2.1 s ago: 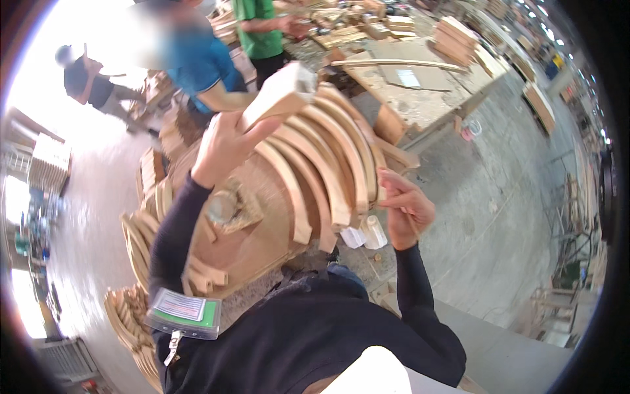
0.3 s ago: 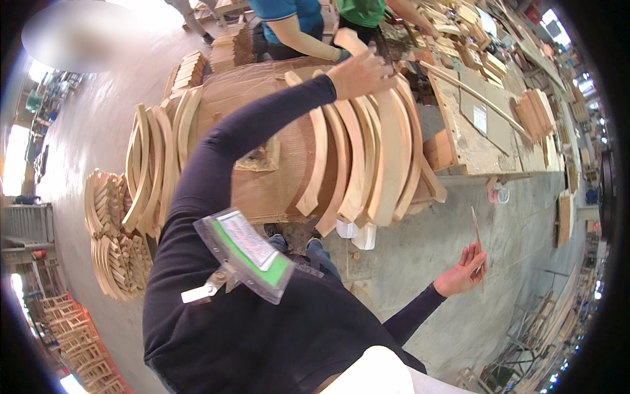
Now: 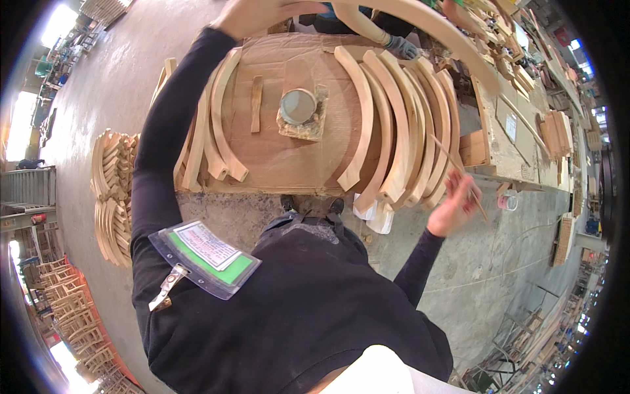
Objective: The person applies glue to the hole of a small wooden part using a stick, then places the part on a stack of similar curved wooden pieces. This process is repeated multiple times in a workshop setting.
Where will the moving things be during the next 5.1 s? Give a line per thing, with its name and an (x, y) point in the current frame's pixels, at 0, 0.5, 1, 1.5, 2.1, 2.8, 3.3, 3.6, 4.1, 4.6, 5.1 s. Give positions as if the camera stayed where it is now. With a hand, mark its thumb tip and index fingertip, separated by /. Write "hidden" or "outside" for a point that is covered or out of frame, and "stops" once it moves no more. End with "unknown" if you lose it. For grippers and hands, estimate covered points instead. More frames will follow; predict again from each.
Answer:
thin wooden glue stick: (459, 175) (326, 116) (333, 124) (336, 143) (332, 125) (312, 104) (308, 111) (311, 123) (314, 101) (335, 108) (315, 103)
curved wooden piece with end hole: (404, 12) (226, 89) (238, 109) (235, 110) (230, 94) (239, 84) (241, 74) (241, 71) (239, 75) (233, 75) (232, 67)
left hand: (305, 20)/outside (233, 87)/(234, 99) (238, 116)/(245, 118) (233, 130)/(231, 134) (230, 111)/(229, 115) (252, 92)/(248, 95) (252, 84)/(251, 88) (254, 79)/(251, 83) (258, 83)/(258, 87) (256, 84)/(253, 88) (256, 75)/(256, 78)
right hand: (469, 179)/(467, 181) (313, 115)/(317, 117) (320, 119)/(325, 124) (325, 134)/(328, 136) (340, 123)/(339, 128) (326, 102)/(324, 105) (321, 108)/(320, 110) (327, 116)/(331, 120) (323, 89)/(327, 98) (331, 96)/(340, 98) (274, 110)/(298, 107)

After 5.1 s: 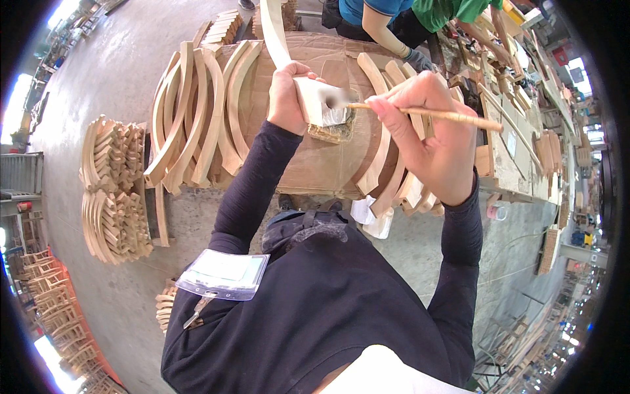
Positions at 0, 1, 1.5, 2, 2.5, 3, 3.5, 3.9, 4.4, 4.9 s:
thin wooden glue stick: (418, 111) (400, 120) (362, 126) (346, 138) (367, 122) (381, 118) (496, 241) (473, 298) (480, 286) (499, 219)
curved wooden piece with end hole: (282, 55) (263, 33) (260, 31) (253, 34) (246, 52) (255, 64) (462, 112) (511, 144) (510, 151) (517, 150)
left hand: (306, 68)/(305, 71) (283, 38)/(286, 41) (278, 41)/(283, 37) (267, 41)/(275, 36) (259, 61)/(262, 63) (268, 81)/(267, 83) (435, 145)/(435, 111) (515, 159)/(501, 140) (509, 162)/(502, 150) (386, 176)/(384, 175)
right hand: (377, 108)/(397, 110) (400, 117)/(416, 127) (358, 127)/(373, 131) (339, 138)/(351, 146) (361, 120)/(364, 122) (379, 115)/(379, 118) (498, 251)/(493, 251) (473, 306)/(469, 306) (482, 290)/(477, 290) (503, 223)/(498, 226)

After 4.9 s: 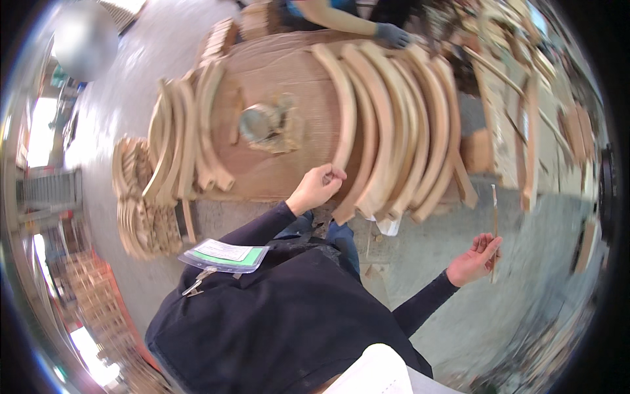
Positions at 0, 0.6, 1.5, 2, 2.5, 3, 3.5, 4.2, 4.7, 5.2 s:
thin wooden glue stick: (495, 232) (306, 144) (282, 132) (284, 138) (282, 138) (286, 138) (287, 145) (293, 147) (300, 141) (300, 141)
curved wooden piece with end hole: (165, 143) (165, 143) (166, 133) (155, 126) (183, 127) (180, 132) (180, 135) (183, 133) (183, 117) (187, 109)
left hand: (339, 181)/(341, 179) (205, 152)/(189, 141) (170, 146)/(164, 142) (161, 131)/(166, 126) (186, 138)/(195, 134) (187, 144)/(193, 142) (188, 146)/(193, 145) (190, 144)/(192, 145) (189, 137)/(191, 135) (193, 130)/(193, 132)
right hand: (498, 239)/(493, 241) (309, 143)/(312, 142) (275, 129)/(280, 131) (271, 135)/(278, 137) (271, 134)/(276, 134) (272, 135)/(277, 136) (276, 141)/(283, 138) (297, 148)/(295, 145) (304, 140)/(305, 142) (307, 139)/(306, 141)

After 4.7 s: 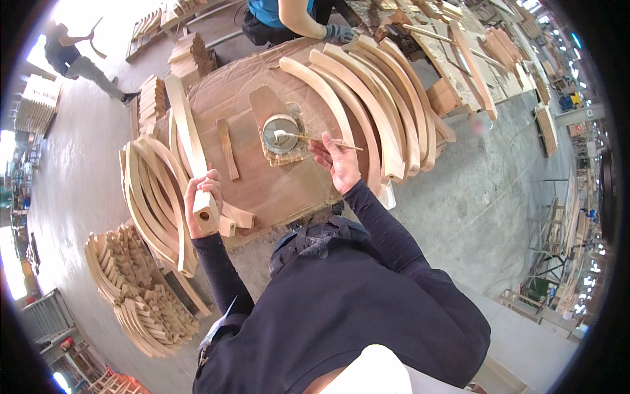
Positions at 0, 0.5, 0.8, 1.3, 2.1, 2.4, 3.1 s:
thin wooden glue stick: (320, 141) (323, 139) (323, 137) (326, 125) (308, 125) (315, 151) (312, 125)
curved wooden piece with end hole: (193, 153) (198, 140) (202, 137) (207, 137) (204, 129) (199, 130) (201, 137)
left hand: (200, 178)/(202, 175) (204, 168)/(205, 170) (205, 163)/(204, 169) (215, 148)/(215, 155) (225, 129)/(227, 131) (218, 130)/(219, 138) (229, 130)/(230, 137)
right hand: (324, 138)/(324, 141) (332, 133)/(327, 138) (327, 137)/(323, 136) (337, 125)/(331, 122) (323, 117)/(324, 119) (332, 142)/(332, 141) (323, 110)/(329, 114)

